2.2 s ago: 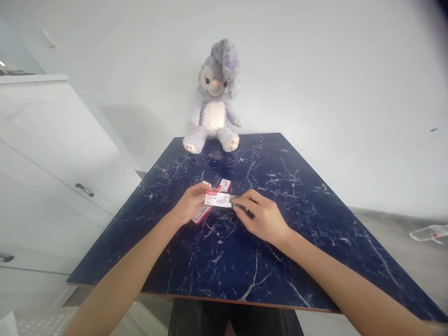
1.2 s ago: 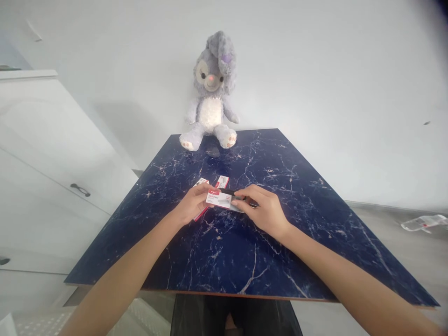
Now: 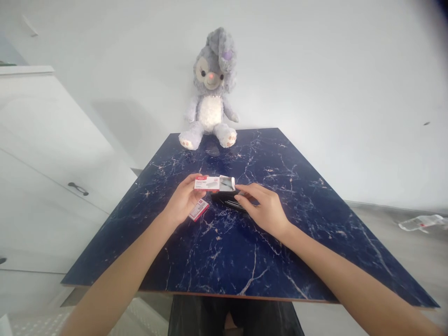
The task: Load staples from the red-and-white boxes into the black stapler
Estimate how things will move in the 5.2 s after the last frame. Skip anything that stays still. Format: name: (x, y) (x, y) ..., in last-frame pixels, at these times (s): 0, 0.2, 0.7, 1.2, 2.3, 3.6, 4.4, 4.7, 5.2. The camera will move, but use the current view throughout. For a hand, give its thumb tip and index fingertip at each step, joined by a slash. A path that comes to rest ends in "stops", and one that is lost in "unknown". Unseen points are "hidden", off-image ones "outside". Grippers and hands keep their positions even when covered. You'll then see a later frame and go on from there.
red-and-white staple box: (209, 184) (211, 186) (216, 188) (218, 192) (222, 191) (224, 217) stops
silver strip of staples: hidden hidden hidden hidden hidden (247, 182) (244, 195) stops
left hand: (203, 180)/(202, 177) (206, 182)/(205, 180) (210, 187)/(213, 181) (211, 189)/(215, 183) (215, 195)/(218, 184) (217, 198)/(221, 188) (208, 197)/(211, 189) stops
right hand: (240, 197)/(236, 189) (239, 198)/(233, 190) (235, 208)/(229, 187) (236, 206)/(232, 188) (239, 201)/(236, 183) (251, 184)/(250, 182) (247, 196)/(245, 192) (246, 199)/(243, 197) (242, 200)/(243, 197)

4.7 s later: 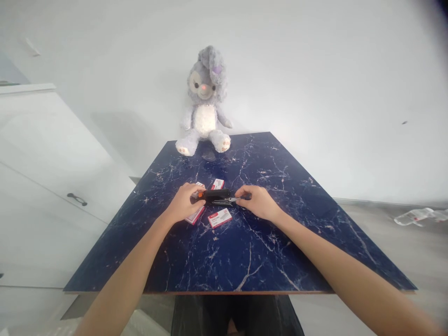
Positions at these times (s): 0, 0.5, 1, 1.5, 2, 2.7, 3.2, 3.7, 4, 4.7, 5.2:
black stapler with orange tip: (216, 196) (217, 196) (217, 195) (216, 196) (215, 196) (216, 197) (221, 200) (221, 199) (221, 198) (228, 201) (231, 200)
left hand: (204, 201)/(206, 193) (203, 201)/(206, 193) (203, 201)/(206, 193) (203, 201)/(206, 193) (203, 201)/(206, 193) (204, 202)/(207, 191) (210, 204)/(213, 192) (211, 205)/(214, 188) (214, 206)/(214, 182) (219, 217)/(227, 196) (203, 223)/(211, 207)
right hand: (239, 200)/(237, 198) (236, 201)/(237, 198) (236, 202)/(237, 200) (236, 202)/(237, 200) (242, 193)/(241, 193) (241, 200)/(242, 202) (240, 201)/(246, 206) (240, 202)/(245, 206) (240, 195)/(239, 195) (242, 194)/(233, 182) (240, 195)/(234, 186)

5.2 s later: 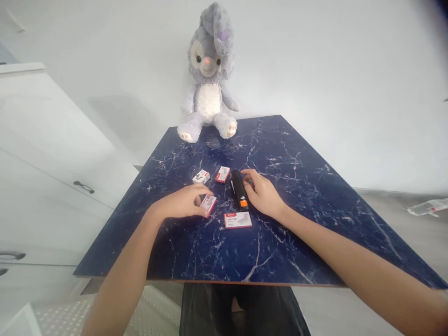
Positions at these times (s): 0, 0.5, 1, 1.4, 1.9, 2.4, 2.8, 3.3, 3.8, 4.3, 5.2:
red-and-white staple box: (237, 219) (237, 219) (240, 223) (247, 230) (254, 229) (225, 195) (227, 202) (222, 203) (228, 200) (229, 202) (230, 213)
red-and-white staple box: (207, 204) (236, 202) (248, 198) (248, 198) (248, 198) (248, 198) (248, 198) (232, 211) (233, 209) (233, 211) (231, 215)
red-and-white staple box: (223, 175) (223, 175) (223, 175) (223, 175) (223, 175) (223, 175) (223, 175) (223, 175) (223, 175) (223, 175) (216, 186)
left hand: (208, 213)/(216, 197) (229, 215)/(222, 207) (233, 239)/(238, 223) (240, 243)/(247, 233) (251, 244)/(255, 235) (232, 209)/(226, 195) (232, 216)/(233, 198) (227, 212)/(224, 199) (230, 213)/(229, 198) (232, 213)/(228, 198) (214, 197)/(222, 181)
right hand: (248, 184)/(241, 174) (249, 185)/(240, 175) (249, 185)/(239, 175) (249, 185)/(239, 177) (249, 184)/(239, 179) (249, 185)/(238, 181) (249, 185)/(238, 182) (248, 185)/(239, 184) (246, 187)/(242, 189) stops

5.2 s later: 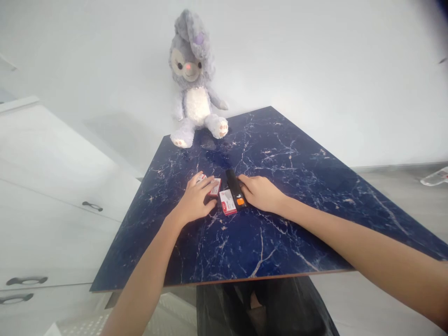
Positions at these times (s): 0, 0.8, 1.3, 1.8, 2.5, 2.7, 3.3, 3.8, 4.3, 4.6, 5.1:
black stapler with orange tip: (235, 189) (235, 188) (235, 189) (235, 188) (236, 189) (236, 189) (235, 188) (251, 161) (284, 137) (286, 134) (288, 142)
red-and-white staple box: (227, 201) (227, 201) (227, 201) (227, 201) (227, 201) (227, 201) (232, 211) (254, 183) (284, 154) (283, 155) (280, 156)
red-and-white staple box: (230, 212) (230, 212) (230, 212) (230, 212) (230, 212) (230, 212) (230, 214) (249, 187) (282, 158) stops
red-and-white staple box: (214, 187) (227, 198) (226, 198) (226, 199) (226, 199) (226, 199) (226, 199) (244, 175) (276, 147) stops
small white printed box: (199, 177) (199, 177) (199, 177) (206, 181) (222, 184) (222, 184) (223, 183) (240, 162) (273, 139) (274, 138) (271, 140)
left hand: (213, 198)/(219, 182) (230, 214)/(229, 196) (225, 203)/(224, 181) (203, 185)/(209, 178) (214, 188)/(218, 177) (219, 202)/(217, 175) (227, 217)/(218, 176) (246, 192)/(235, 159) (275, 159)/(265, 135) (230, 164)/(230, 156) (216, 173)/(218, 169)
right hand: (244, 185)/(240, 186) (244, 185)/(241, 186) (243, 185)/(240, 186) (243, 186)/(240, 185) (244, 186)/(241, 186) (243, 186)/(240, 186) (244, 180)/(239, 173) (254, 165)/(256, 152) (296, 135)/(295, 133) (286, 140)/(288, 126) (235, 167)/(233, 164)

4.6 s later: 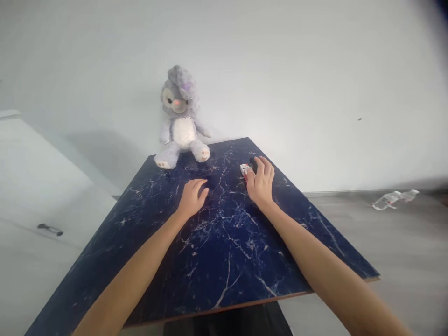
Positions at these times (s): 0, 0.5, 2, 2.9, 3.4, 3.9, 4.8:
black stapler with orange tip: (254, 165) (255, 172) (251, 165) (212, 181) (195, 193) (178, 192) (140, 199)
red-and-white staple box: (251, 183) (250, 183) hidden hidden hidden (172, 209) (134, 216)
red-and-white staple box: (252, 186) (251, 187) hidden hidden hidden (174, 212) (136, 219)
red-and-white staple box: (246, 175) (248, 177) (245, 175) (212, 191) (189, 201) (171, 201) (135, 207)
small white printed box: (244, 168) (242, 170) (242, 170) (207, 185) (191, 190) (175, 189) (141, 196)
left hand: (206, 189)/(207, 182) (194, 197)/(197, 193) (190, 198)/(190, 188) (188, 197)/(184, 182) (182, 200)/(173, 186) (174, 214)/(162, 186) (139, 207)/(142, 206)
right hand: (251, 172)/(253, 160) (212, 191)/(211, 189) (244, 179)/(252, 163) (212, 198)/(215, 175) (194, 205)/(197, 186) (184, 198)/(180, 190) (150, 213)/(148, 200)

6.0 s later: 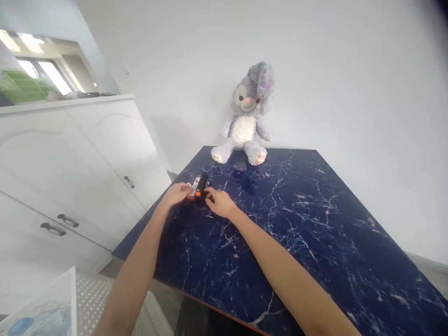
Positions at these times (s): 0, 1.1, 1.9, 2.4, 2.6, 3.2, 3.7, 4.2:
red-and-white staple box: (192, 190) (192, 183) (184, 181) (181, 175) (183, 178) (199, 180) stops
left hand: (193, 190)/(190, 193) (198, 192)/(199, 191) (185, 185)/(182, 180) (176, 177)/(175, 176) (179, 178)/(180, 179) (195, 181)/(196, 185) (196, 183)/(196, 184) (197, 185)/(196, 178)
right hand: (208, 200)/(202, 192) (229, 188)/(225, 181) (232, 180)/(232, 179) (233, 175)/(236, 177) (216, 180)/(219, 177) (213, 181)/(214, 180) stops

